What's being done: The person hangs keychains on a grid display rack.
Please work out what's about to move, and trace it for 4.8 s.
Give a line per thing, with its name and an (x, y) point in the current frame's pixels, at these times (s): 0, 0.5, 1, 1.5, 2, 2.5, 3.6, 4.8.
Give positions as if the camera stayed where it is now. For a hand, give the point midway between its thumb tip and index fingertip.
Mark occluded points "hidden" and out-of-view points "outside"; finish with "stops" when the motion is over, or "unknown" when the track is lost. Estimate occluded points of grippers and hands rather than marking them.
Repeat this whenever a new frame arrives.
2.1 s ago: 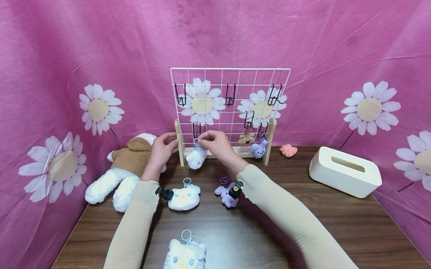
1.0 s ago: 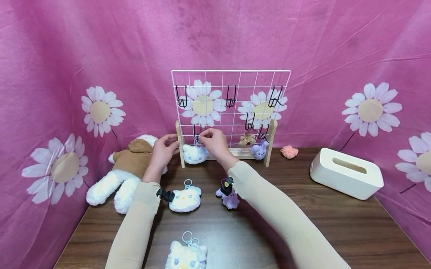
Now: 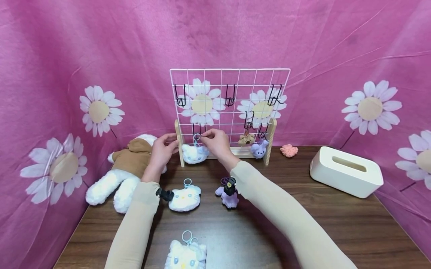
purple plush bunny keychain: (229, 198) (229, 198) (229, 198) (229, 198) (229, 198) (229, 198) (229, 197) (231, 189)
right hand: (205, 137) (217, 141) (225, 151) (229, 168) (229, 181) (228, 183) (231, 180) (237, 174)

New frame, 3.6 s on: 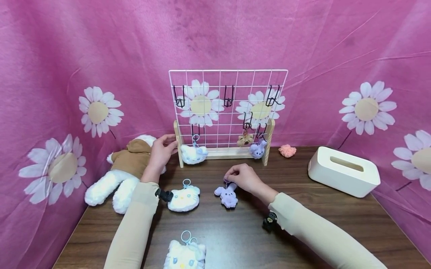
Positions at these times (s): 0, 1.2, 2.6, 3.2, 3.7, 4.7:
purple plush bunny keychain: (228, 197) (230, 189) (240, 174) (255, 154) (269, 134) (272, 123)
right hand: (230, 180) (236, 174) (247, 161) (264, 136) (283, 112) (285, 103)

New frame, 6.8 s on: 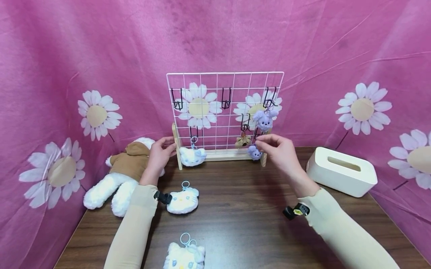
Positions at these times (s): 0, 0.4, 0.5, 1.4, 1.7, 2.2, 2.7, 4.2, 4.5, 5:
right hand: (261, 141) (242, 167) (239, 173) (205, 218) (197, 229) (187, 241) (188, 245) (192, 244) (188, 239) (190, 228)

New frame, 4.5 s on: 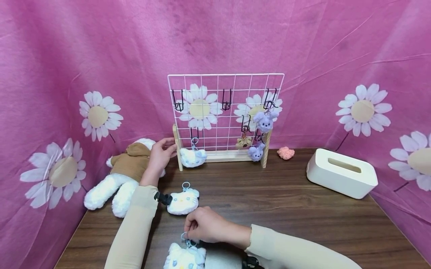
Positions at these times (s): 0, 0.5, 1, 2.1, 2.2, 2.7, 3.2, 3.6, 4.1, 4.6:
white plush cat keychain: (185, 258) (187, 251) (192, 233) (213, 183) (214, 179) (225, 162) (231, 149) (232, 139) (231, 131) (226, 129)
right hand: (189, 240) (190, 229) (196, 217) (218, 162) (221, 158) (231, 140) (237, 125) (239, 115) (237, 107) (234, 106)

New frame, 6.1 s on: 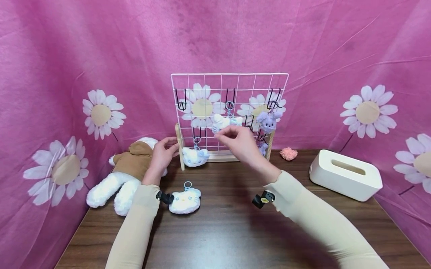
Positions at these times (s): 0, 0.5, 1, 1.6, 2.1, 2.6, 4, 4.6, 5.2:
white plush cat keychain: (185, 201) (185, 201) (185, 201) (184, 201) (185, 201) (185, 201) (187, 195) (188, 186) (188, 174)
right hand: (220, 136) (196, 165) (190, 177) (190, 184) (191, 186) (192, 187) (191, 174) (189, 167) (189, 158)

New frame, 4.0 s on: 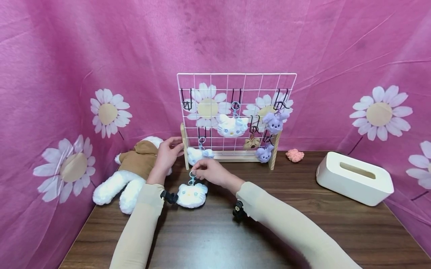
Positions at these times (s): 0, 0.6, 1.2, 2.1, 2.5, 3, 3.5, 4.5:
white plush cat keychain: (191, 195) (193, 186) (193, 174) (188, 152) (188, 144) (188, 134) (189, 133) (194, 127)
right hand: (195, 174) (194, 167) (194, 158) (188, 127) (189, 116) (190, 105) (190, 105) (194, 103)

